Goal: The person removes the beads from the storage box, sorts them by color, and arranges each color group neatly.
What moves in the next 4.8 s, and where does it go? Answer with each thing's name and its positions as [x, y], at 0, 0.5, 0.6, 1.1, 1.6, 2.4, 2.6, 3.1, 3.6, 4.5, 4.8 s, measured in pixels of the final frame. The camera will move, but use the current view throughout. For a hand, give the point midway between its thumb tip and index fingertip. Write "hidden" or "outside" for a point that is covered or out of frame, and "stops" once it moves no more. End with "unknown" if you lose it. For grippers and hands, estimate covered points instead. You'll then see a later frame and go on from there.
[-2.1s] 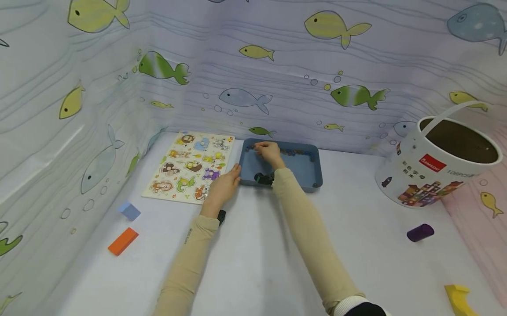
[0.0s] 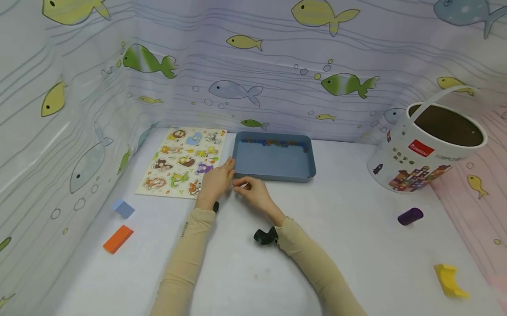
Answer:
amber glass bead: [234, 188] [232, 202] stops
blue glass bead: hidden hidden hidden hidden hidden hidden hidden [240, 146] [240, 153] [233, 189] [231, 218]
right hand: [228, 188] [225, 203] [225, 204] [238, 172] [247, 139] [240, 143] [236, 144] [234, 147] [234, 151] [228, 190] [226, 219]

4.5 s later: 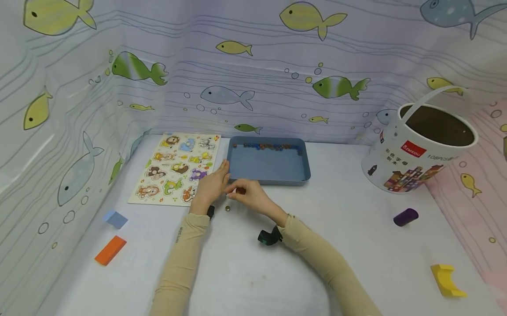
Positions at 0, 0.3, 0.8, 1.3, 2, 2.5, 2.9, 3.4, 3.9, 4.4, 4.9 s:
blue glass bead: [227, 195] [225, 224] [223, 227] stops
orange glass bead: hidden hidden hidden hidden hidden hidden [233, 151] [230, 155] [233, 158] [235, 174] [233, 203]
right hand: [221, 196] [220, 225] [216, 229] [224, 176] [236, 143] [230, 147] [227, 151] [224, 154] [228, 158] [229, 175] [228, 205]

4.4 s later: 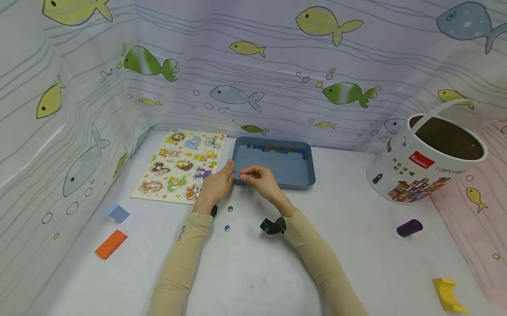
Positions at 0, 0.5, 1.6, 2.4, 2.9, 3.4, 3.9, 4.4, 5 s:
orange glass bead: [241, 175] [237, 204] [239, 210] stops
orange glass bead: hidden hidden hidden hidden [269, 148] [264, 153] [255, 159] [243, 162] [238, 155]
right hand: [235, 175] [232, 205] [251, 163] [264, 144] [263, 147] [258, 153] [251, 158] [238, 160] [233, 156]

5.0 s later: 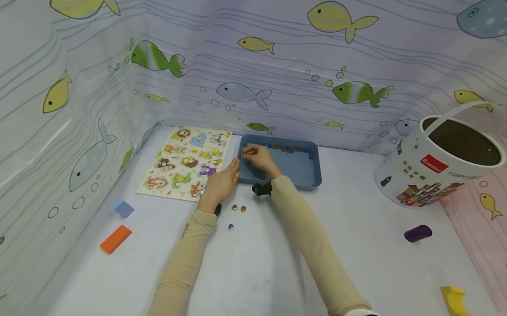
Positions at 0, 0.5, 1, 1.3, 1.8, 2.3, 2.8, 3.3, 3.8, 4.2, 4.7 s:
orange glass bead: [244, 154] [252, 157] [259, 174] [257, 191] [253, 209] stops
right hand: [238, 155] [245, 156] [253, 173] [251, 193] [247, 213] [249, 199] [279, 156] [292, 142] [290, 148] [287, 151] [284, 155]

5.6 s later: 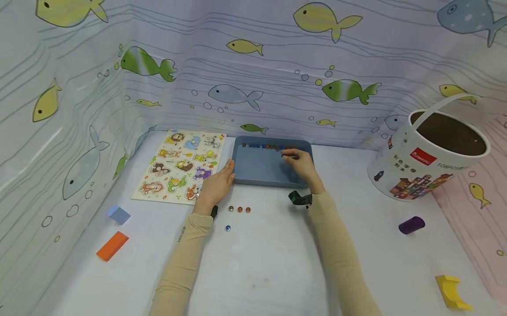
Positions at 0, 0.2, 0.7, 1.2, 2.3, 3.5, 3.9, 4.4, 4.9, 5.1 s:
blue glass bead: [283, 156] [278, 161] [244, 209] [235, 227] stops
right hand: [278, 155] [274, 161] [240, 210] [229, 229] [249, 180] [260, 140] [259, 141] [259, 142] [255, 150] [257, 150]

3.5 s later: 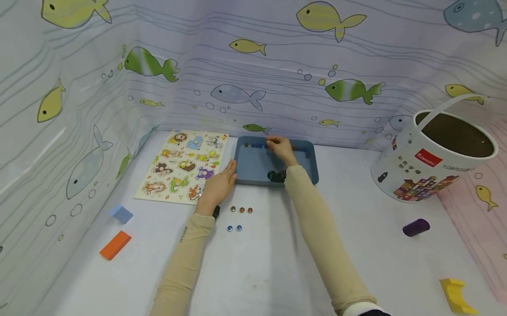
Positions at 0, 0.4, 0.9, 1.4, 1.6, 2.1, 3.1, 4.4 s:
blue glass bead: hidden hidden [265, 145] [261, 150] [264, 150] [259, 149] [247, 225] [247, 230]
right hand: [262, 140] [262, 141] [261, 142] [257, 150] [259, 150] [254, 149] [242, 226] [264, 154]

